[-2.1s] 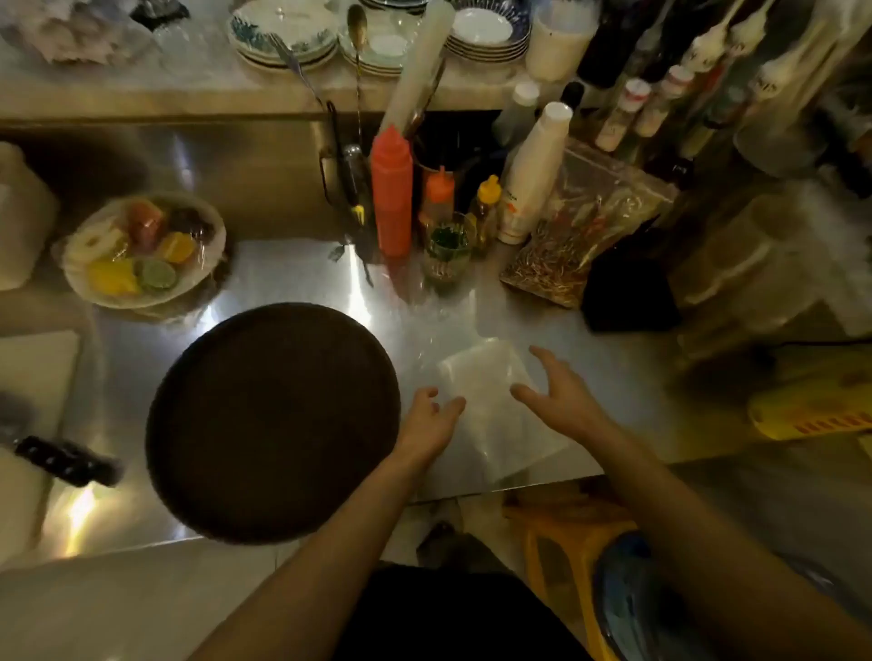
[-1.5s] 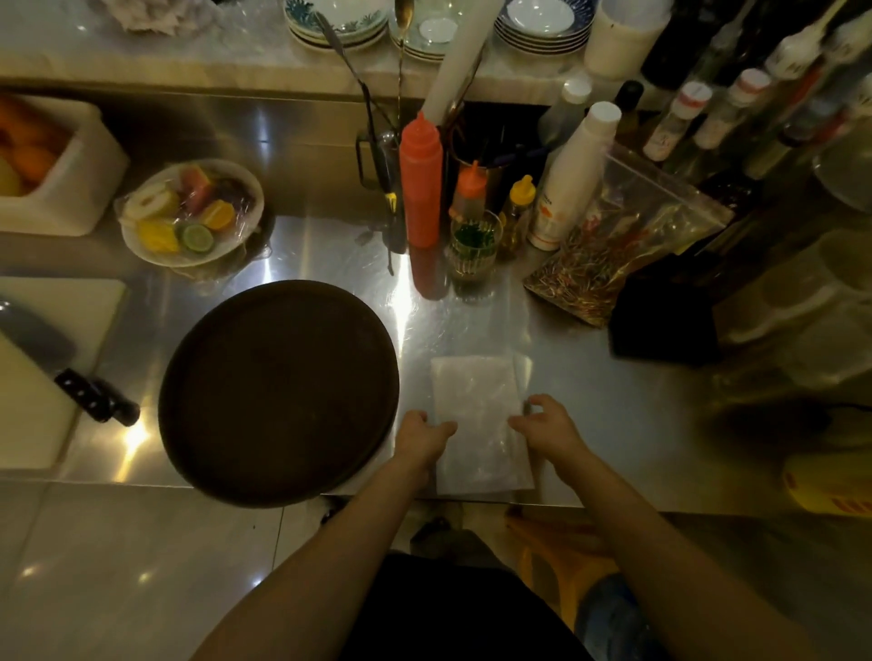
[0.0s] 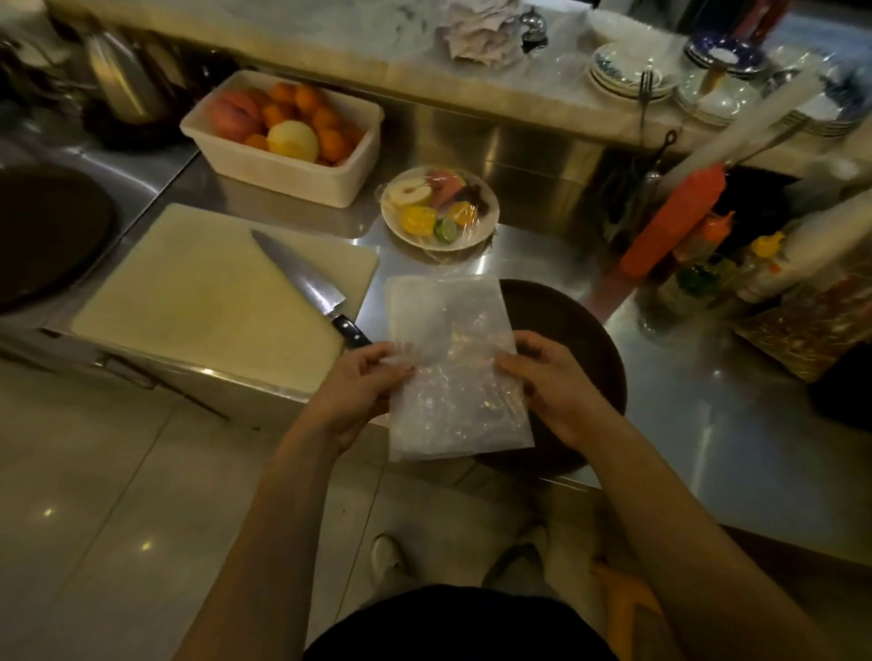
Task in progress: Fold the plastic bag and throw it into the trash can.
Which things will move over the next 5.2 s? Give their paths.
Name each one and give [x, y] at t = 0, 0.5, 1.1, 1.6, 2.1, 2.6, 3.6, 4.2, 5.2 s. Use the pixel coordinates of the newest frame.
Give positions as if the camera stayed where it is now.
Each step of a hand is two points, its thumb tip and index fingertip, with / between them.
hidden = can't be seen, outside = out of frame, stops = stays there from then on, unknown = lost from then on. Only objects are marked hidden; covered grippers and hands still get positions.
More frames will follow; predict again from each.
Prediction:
clear plastic bag: [455, 367] [438, 356] [504, 347] [493, 347] [432, 337] [238, 406] outside outside outside
left hand: [412, 369]/[421, 355] [387, 371]/[395, 346] [436, 307]/[454, 297] [461, 344]/[450, 311] [399, 343]/[397, 317] [194, 465]/[173, 426] outside outside outside
right hand: [496, 356]/[487, 342] [491, 352]/[479, 330] [562, 316]/[560, 314] [555, 288]/[538, 272] [474, 330]/[471, 294] [252, 381]/[250, 354] outside outside outside

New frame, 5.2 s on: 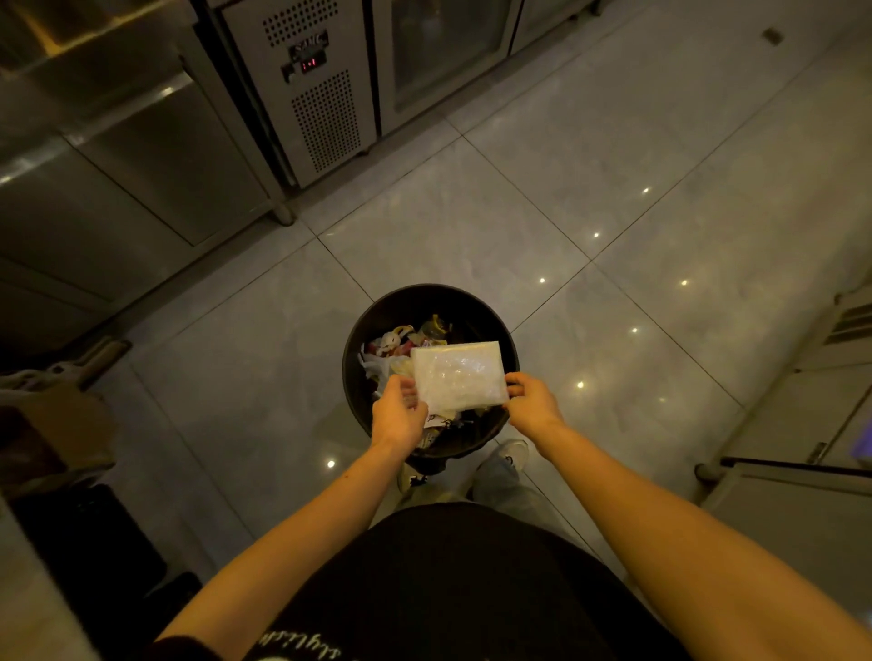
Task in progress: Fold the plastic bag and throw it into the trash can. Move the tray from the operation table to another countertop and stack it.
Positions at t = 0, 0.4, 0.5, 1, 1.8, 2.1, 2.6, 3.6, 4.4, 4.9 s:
clear plastic bag: [459, 376] [477, 407] [477, 407] [477, 407] hidden hidden hidden hidden hidden hidden
left hand: [425, 402]/[413, 382] [433, 388]/[412, 369] [437, 385]/[419, 364] [475, 395]/[468, 365] outside outside outside outside outside outside
right hand: [510, 402]/[507, 378] [518, 390]/[524, 371] [513, 390]/[520, 371] [526, 405]/[538, 379] outside outside outside outside outside outside

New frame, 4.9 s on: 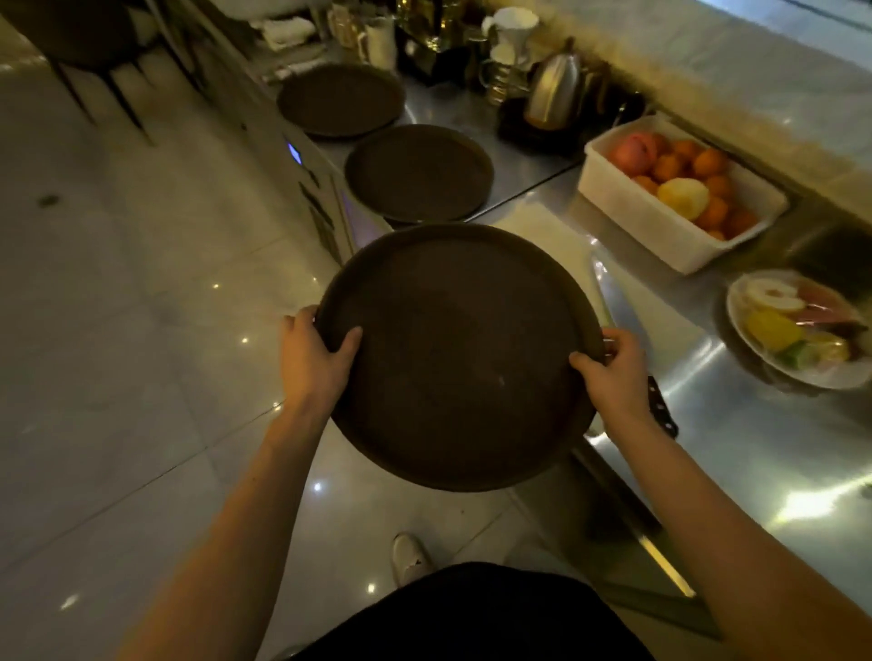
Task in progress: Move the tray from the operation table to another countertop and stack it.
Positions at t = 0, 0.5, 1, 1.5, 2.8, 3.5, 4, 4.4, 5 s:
round dark brown tray: [459, 356] [357, 278] [379, 200] [405, 177] [411, 180] [411, 181] [415, 180] [413, 173] [422, 176]
left hand: [357, 325]/[319, 306] [258, 249]/[224, 237] [299, 162]/[283, 151] [341, 133]/[344, 130] [365, 137]/[371, 133] [358, 146]/[366, 136] [361, 144]/[369, 132] [353, 148]/[366, 129] [320, 112]/[320, 105]
right hand: [572, 355]/[591, 335] [458, 266]/[473, 249] [457, 212]/[472, 200] [463, 196]/[479, 188] [456, 206]/[469, 207] [448, 203]/[476, 190] [447, 205]/[471, 198] [434, 202]/[450, 200] [383, 146]/[407, 132]

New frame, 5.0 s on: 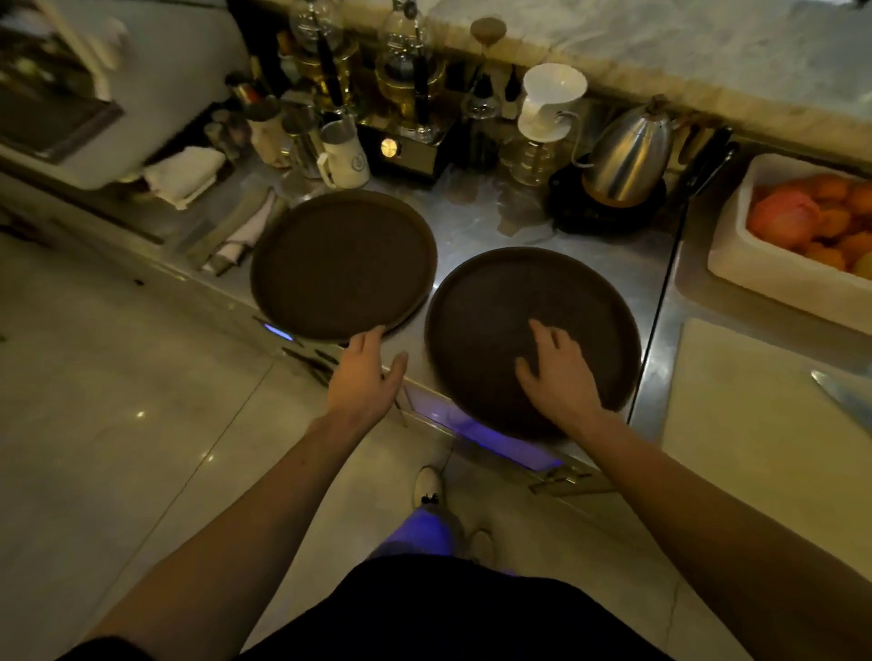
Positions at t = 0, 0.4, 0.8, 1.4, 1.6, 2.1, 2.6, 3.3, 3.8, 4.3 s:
round dark brown tray: [343, 266] [343, 266] [343, 266] [333, 271] [331, 270] [355, 266] [480, 325] [517, 366] [513, 360] [515, 358]
left hand: [404, 353]/[381, 328] [288, 321]/[264, 305] [250, 275]/[234, 263] [264, 277]/[247, 261] [258, 272]/[243, 251] [280, 261]/[271, 234] [398, 303]/[391, 270] [441, 335]/[432, 304] [429, 330]/[427, 304] [427, 333]/[424, 318]
right hand: [518, 360]/[534, 321] [399, 306]/[410, 265] [379, 257]/[398, 225] [405, 271]/[419, 241] [414, 273]/[421, 245] [451, 282]/[468, 248] [587, 369]/[602, 336] [625, 416]/[625, 392] [622, 408]/[631, 387] [620, 409]/[626, 407]

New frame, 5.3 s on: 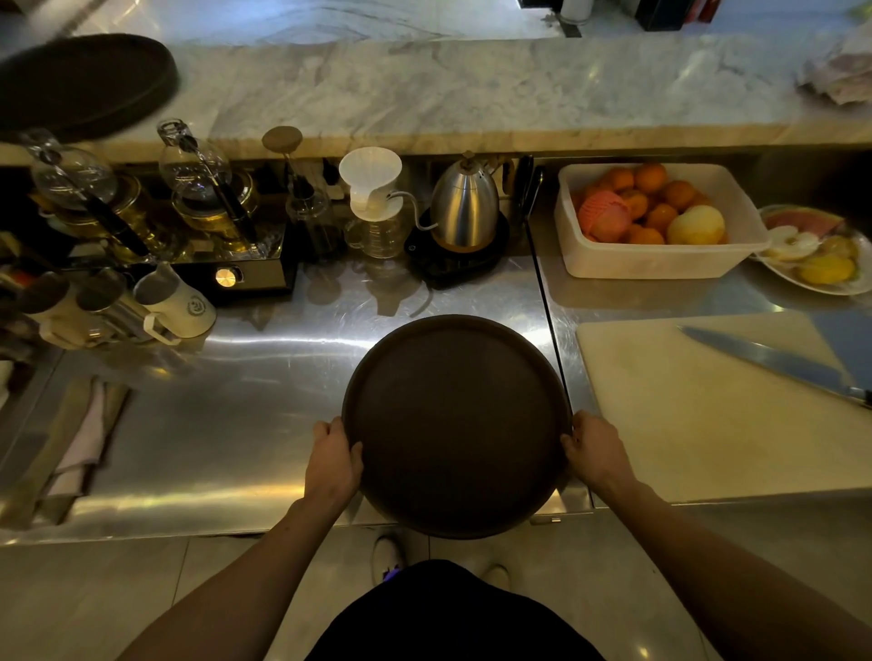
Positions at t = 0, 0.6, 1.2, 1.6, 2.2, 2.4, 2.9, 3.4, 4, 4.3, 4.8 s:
round dark brown tray: [456, 425] [458, 421] [461, 420] [461, 420] [458, 415] [461, 422] [454, 449] [319, 451] outside outside outside
left hand: [360, 440]/[349, 424] [366, 440]/[351, 421] [361, 435]/[352, 432] [363, 437]/[355, 449] [357, 416]/[360, 423] [355, 421]/[359, 432] [327, 467]/[329, 468] [135, 495]/[145, 492] outside outside outside
right hand: [566, 435]/[571, 433] [568, 432]/[570, 426] [569, 437]/[569, 426] [555, 417]/[559, 433] [564, 408]/[563, 418] [567, 422]/[563, 433] [567, 434]/[568, 432] [458, 428]/[466, 407] [194, 334]/[176, 310] [195, 221]/[197, 190] [180, 111]/[179, 87]

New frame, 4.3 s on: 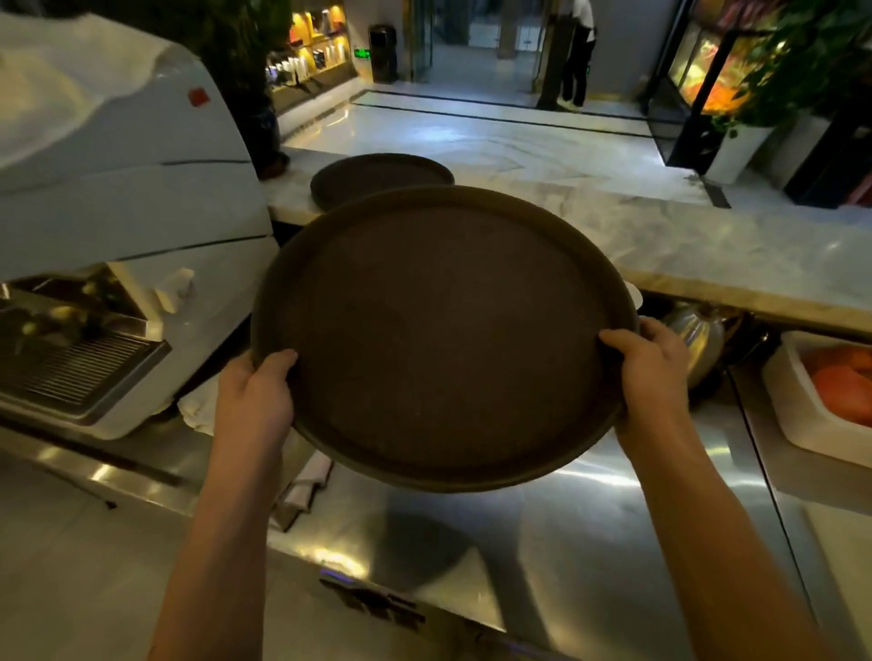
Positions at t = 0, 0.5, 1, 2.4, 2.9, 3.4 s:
round dark brown tray: [446, 337] [446, 256] [392, 162] [374, 176] stops
left hand: [287, 345]/[295, 349] [305, 260]/[310, 265] [289, 166]/[290, 170] [310, 177]/[310, 179] [312, 182]/[315, 185] [311, 174]/[307, 173]
right hand: [605, 330]/[602, 305] [582, 242]/[581, 226] [501, 158]/[501, 150] [443, 178]/[447, 184] stops

